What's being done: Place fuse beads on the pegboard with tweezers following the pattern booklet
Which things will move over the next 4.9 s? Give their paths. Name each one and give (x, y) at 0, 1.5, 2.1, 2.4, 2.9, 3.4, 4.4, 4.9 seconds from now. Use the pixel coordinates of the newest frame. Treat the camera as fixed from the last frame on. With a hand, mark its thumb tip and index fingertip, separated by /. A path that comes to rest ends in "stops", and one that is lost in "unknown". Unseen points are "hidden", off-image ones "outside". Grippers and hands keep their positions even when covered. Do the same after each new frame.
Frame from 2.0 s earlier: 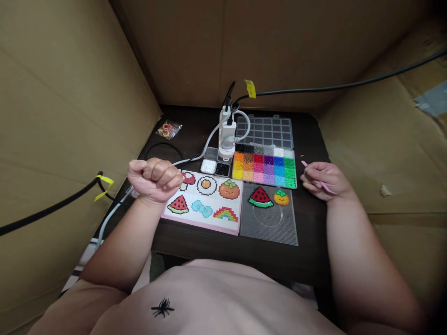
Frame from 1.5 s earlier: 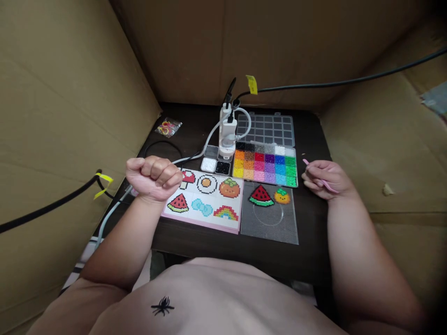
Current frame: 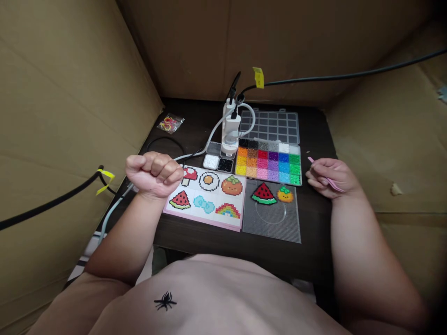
left hand: (142, 150)/(147, 174) (144, 138)/(146, 168) (146, 142)/(145, 168) (145, 141)/(144, 168) (145, 142)/(144, 168) (143, 140)/(144, 168) (140, 139)/(144, 169) (135, 137)/(144, 171)
right hand: (314, 168)/(314, 168) (315, 167)/(315, 166) (317, 164)/(314, 167) (329, 154)/(318, 167) (318, 159)/(313, 166) (321, 162)/(313, 163) (314, 169)/(310, 163) (312, 168)/(309, 163)

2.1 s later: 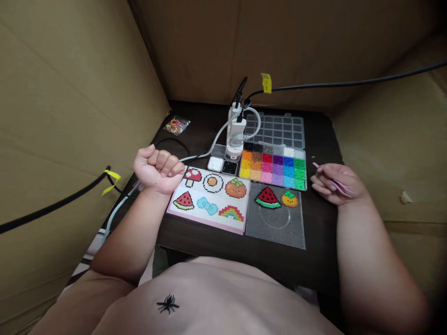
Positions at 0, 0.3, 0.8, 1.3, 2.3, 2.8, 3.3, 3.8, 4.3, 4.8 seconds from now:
pink tweezers: (332, 181) (339, 179) (331, 179) (331, 179) (325, 179) (323, 178) (324, 178) (323, 178) (332, 176) (332, 174)
left hand: (154, 143)/(151, 168) (153, 142)/(151, 168) (153, 142)/(150, 168) (151, 141)/(151, 168) (148, 140)/(151, 169) (144, 137)/(150, 170) (145, 138)/(150, 170) (149, 144)/(150, 166) (153, 136)/(158, 148) (187, 146)/(192, 154)
right hand: (323, 169)/(320, 172) (336, 159)/(324, 172) (324, 164)/(319, 171) (327, 167)/(319, 168) (320, 174)/(316, 168) (318, 173)/(315, 167) (317, 172)/(314, 167) (319, 170)/(315, 167) (330, 159)/(319, 170) (325, 162)/(319, 169)

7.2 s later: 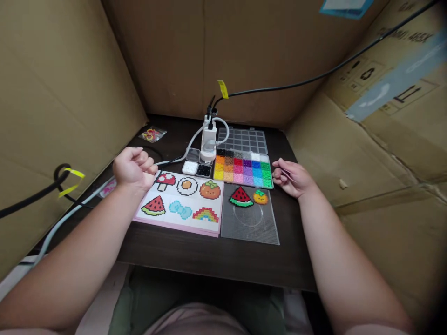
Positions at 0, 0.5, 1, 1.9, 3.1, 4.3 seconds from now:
pink tweezers: (286, 173) (283, 171) (283, 171) (284, 171) (290, 169) (288, 156)
left hand: (145, 152)/(131, 163) (166, 162)/(145, 171) (183, 180)/(162, 188) (192, 187)/(175, 189) (188, 182)/(178, 190) (177, 196)/(184, 188)
right hand: (277, 159)/(274, 165) (278, 158)/(274, 163) (275, 160)/(273, 163) (276, 159)/(273, 163) (286, 161)/(283, 157) (297, 155)/(297, 159)

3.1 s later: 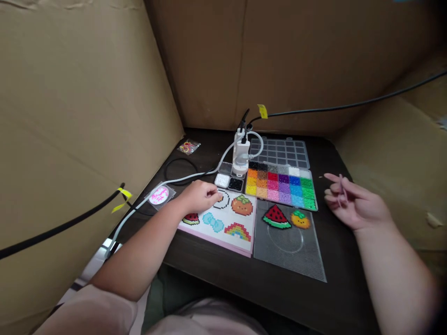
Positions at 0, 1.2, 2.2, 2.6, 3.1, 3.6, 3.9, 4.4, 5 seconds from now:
pink tweezers: (342, 190) (340, 175) (335, 197) (334, 197) (336, 197) (333, 195) (333, 195) (368, 213) (299, 246)
left hand: (221, 196)/(211, 202) (210, 208)/(216, 200) stops
right hand: (337, 180)/(331, 175) (354, 176)/(354, 180) (320, 187)/(317, 189) (317, 188)/(314, 191) (317, 188)/(315, 191) (317, 190)/(318, 191) (318, 189)/(320, 191) (343, 206)/(345, 207) (285, 239)/(281, 236)

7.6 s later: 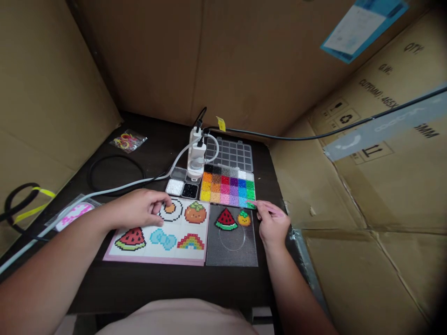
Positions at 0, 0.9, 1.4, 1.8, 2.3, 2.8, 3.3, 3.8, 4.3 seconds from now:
pink tweezers: (267, 208) (264, 209) (272, 211) (253, 242) (244, 242) (243, 242) (242, 242) (244, 242) (280, 207)
right hand: (260, 202)/(255, 201) (254, 202)/(251, 203) (264, 205)/(262, 205) (242, 237)/(239, 238) (233, 237)/(230, 238) (233, 237)/(230, 237) (233, 237)/(230, 237) (234, 237)/(231, 237) (270, 201)/(267, 200)

